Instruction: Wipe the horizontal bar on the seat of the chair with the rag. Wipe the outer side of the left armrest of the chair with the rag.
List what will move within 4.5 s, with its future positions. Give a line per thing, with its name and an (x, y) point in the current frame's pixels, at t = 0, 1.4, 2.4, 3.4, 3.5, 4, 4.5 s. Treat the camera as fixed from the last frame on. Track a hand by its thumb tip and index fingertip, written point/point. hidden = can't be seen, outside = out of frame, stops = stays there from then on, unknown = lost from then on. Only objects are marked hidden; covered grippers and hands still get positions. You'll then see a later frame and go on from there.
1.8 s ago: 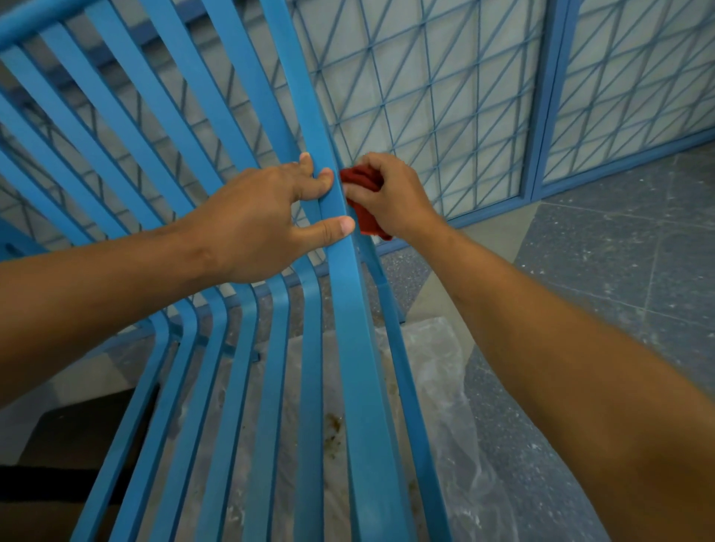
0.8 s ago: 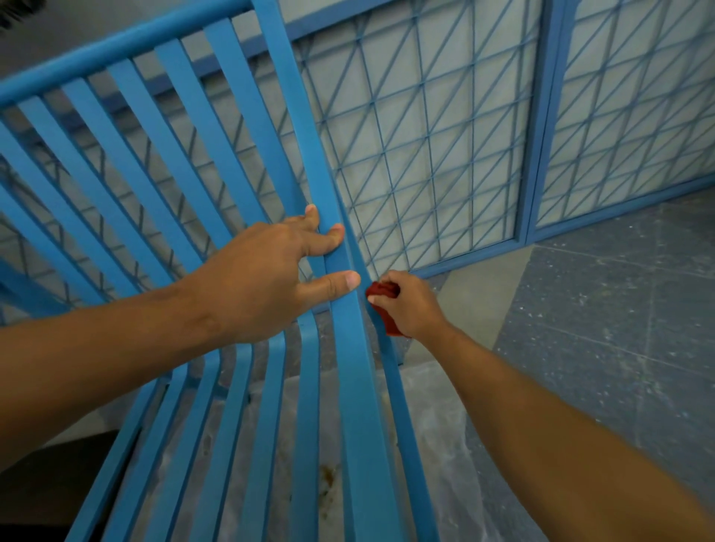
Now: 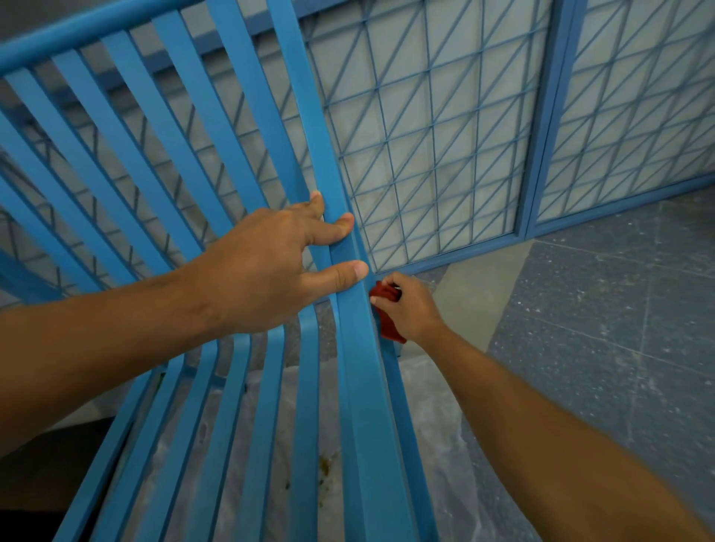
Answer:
red rag: (385, 311) (387, 291) hidden (457, 377) (448, 417) outside outside
left hand: (368, 270)/(363, 212) (367, 282)/(351, 231) (366, 283)/(360, 224) (349, 475)/(354, 383) (316, 522)/(325, 422) unknown
right hand: (371, 301)/(380, 294) (371, 283)/(378, 276) (381, 337)/(383, 341) (408, 324)/(420, 288) (384, 346)/(415, 293) outside outside

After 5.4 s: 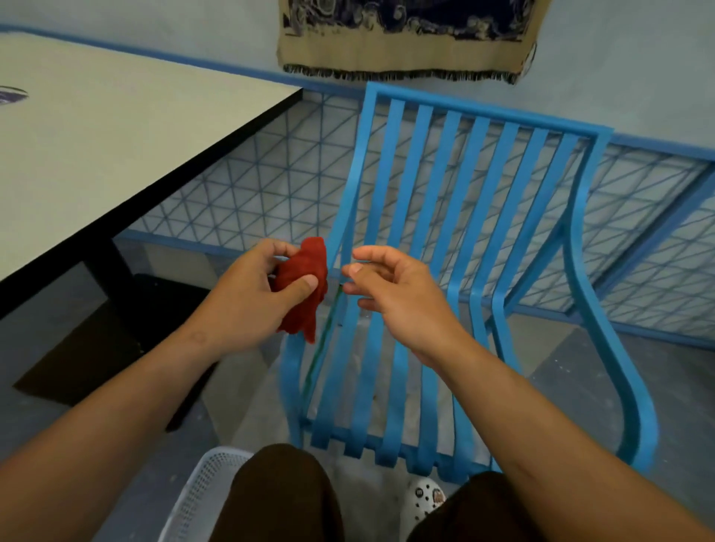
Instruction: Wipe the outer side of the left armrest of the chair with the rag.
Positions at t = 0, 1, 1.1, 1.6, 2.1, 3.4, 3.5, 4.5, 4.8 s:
red rag: (304, 285) (298, 243) (302, 240) (327, 232) (341, 218) (340, 205) (341, 215) (341, 227) (337, 260)
left hand: (312, 278)/(305, 260) (302, 241)/(294, 226) (306, 240)/(298, 225) (331, 233)/(326, 218) (345, 220)/(339, 203) (354, 201)/(342, 200) (351, 213)/(341, 210) (349, 231)/(341, 221) (346, 264)/(338, 257)
right hand: (354, 267)/(352, 256) (307, 263)/(319, 231) (310, 264)/(319, 233) (306, 264)/(309, 233) (309, 252)/(314, 261) (316, 250)/(321, 262) stops

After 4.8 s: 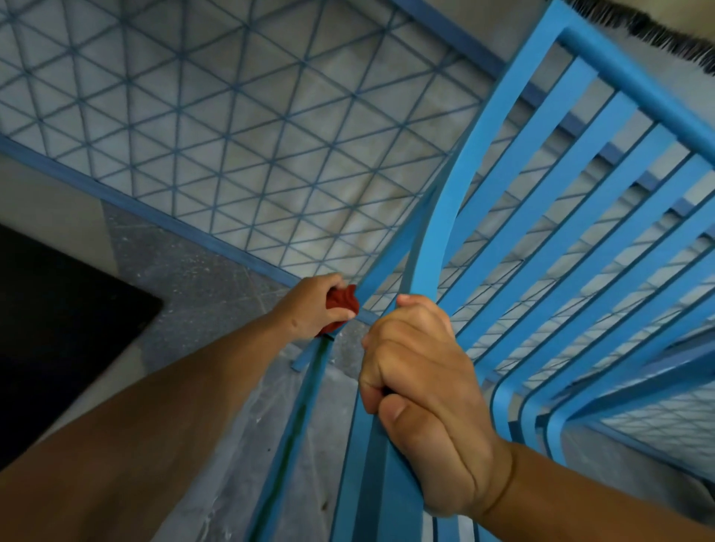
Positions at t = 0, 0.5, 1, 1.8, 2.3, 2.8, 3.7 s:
red rag: (341, 305) (369, 265) (338, 306) (339, 301) (325, 327) hidden hidden
left hand: (354, 316)/(343, 301) (381, 271)/(375, 255) (350, 317)/(341, 302) (354, 307)/(348, 298) (336, 325)/(322, 331) unknown
right hand: (394, 372)/(381, 397) (394, 374)/(383, 400) (408, 366)/(384, 406) stops

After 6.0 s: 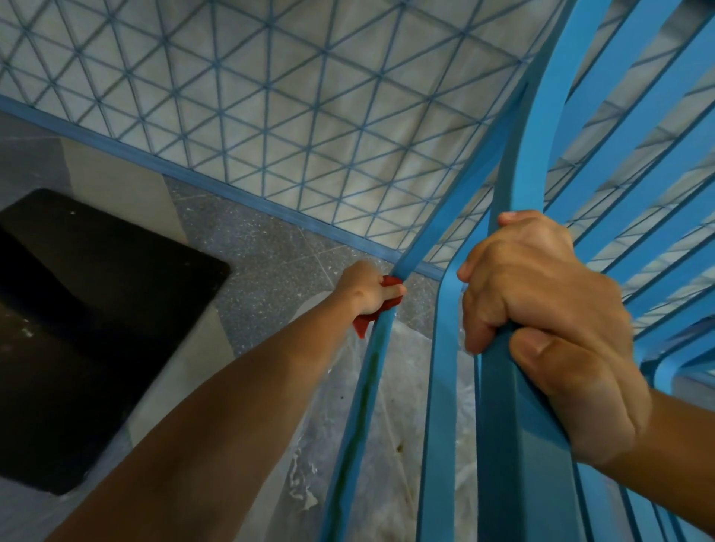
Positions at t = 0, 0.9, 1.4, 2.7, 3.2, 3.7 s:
red rag: hidden hidden (375, 308) (372, 318) (369, 335) (365, 355)

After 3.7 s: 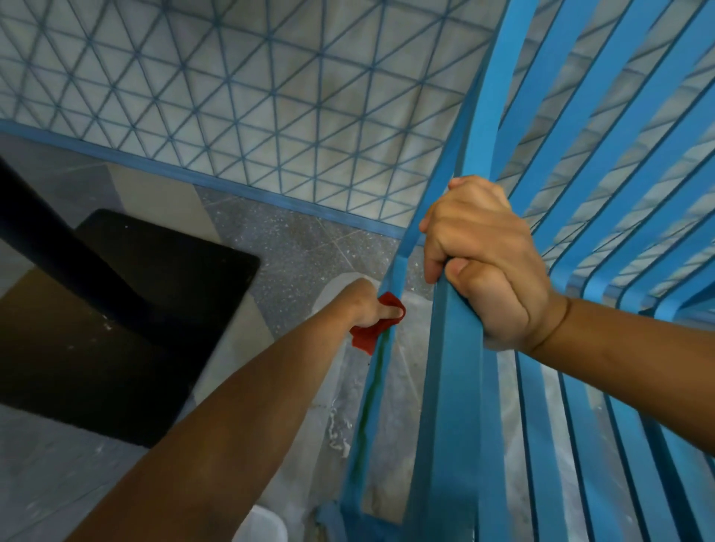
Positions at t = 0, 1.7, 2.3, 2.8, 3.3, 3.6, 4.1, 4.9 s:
red rag: (379, 320) (360, 374) (359, 390) (371, 360) (343, 437) (347, 437) (358, 424) (329, 454)
left hand: (400, 312)/(378, 317) (386, 370)/(363, 366) (388, 377)/(358, 374) (405, 354)/(377, 343) (375, 435)/(344, 423) (382, 433)/(347, 413) (386, 419)/(351, 404) (356, 443)/(341, 435)
right hand: (449, 246)/(438, 270) (430, 453)/(388, 360) (429, 445)/(387, 368) (430, 440)/(392, 384) (429, 437)/(392, 397) (428, 438)/(391, 397) (429, 435)/(396, 398) (433, 439)/(400, 404)

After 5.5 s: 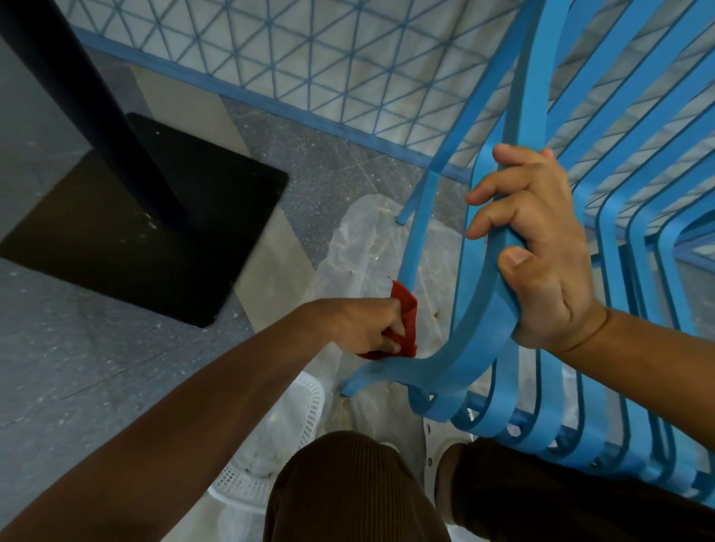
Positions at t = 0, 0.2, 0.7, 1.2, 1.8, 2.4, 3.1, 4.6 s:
red rag: (400, 324) (397, 327) (390, 334) (398, 301) (396, 306) (415, 238) (468, 120) (394, 192)
left hand: (397, 346)/(395, 352) (398, 345)/(386, 354) (403, 351)/(389, 333) (415, 306)/(396, 296) (408, 305)/(390, 300) (427, 233)/(405, 231) (469, 118)/(464, 105) (401, 173)/(393, 165)
right hand: (500, 235)/(466, 232) (500, 237)/(469, 232) (502, 236)/(468, 233) (502, 234)/(470, 233) (493, 247)/(460, 209) (518, 67)/(500, 48) (522, 46)/(511, 74) (516, 66)/(491, 64)

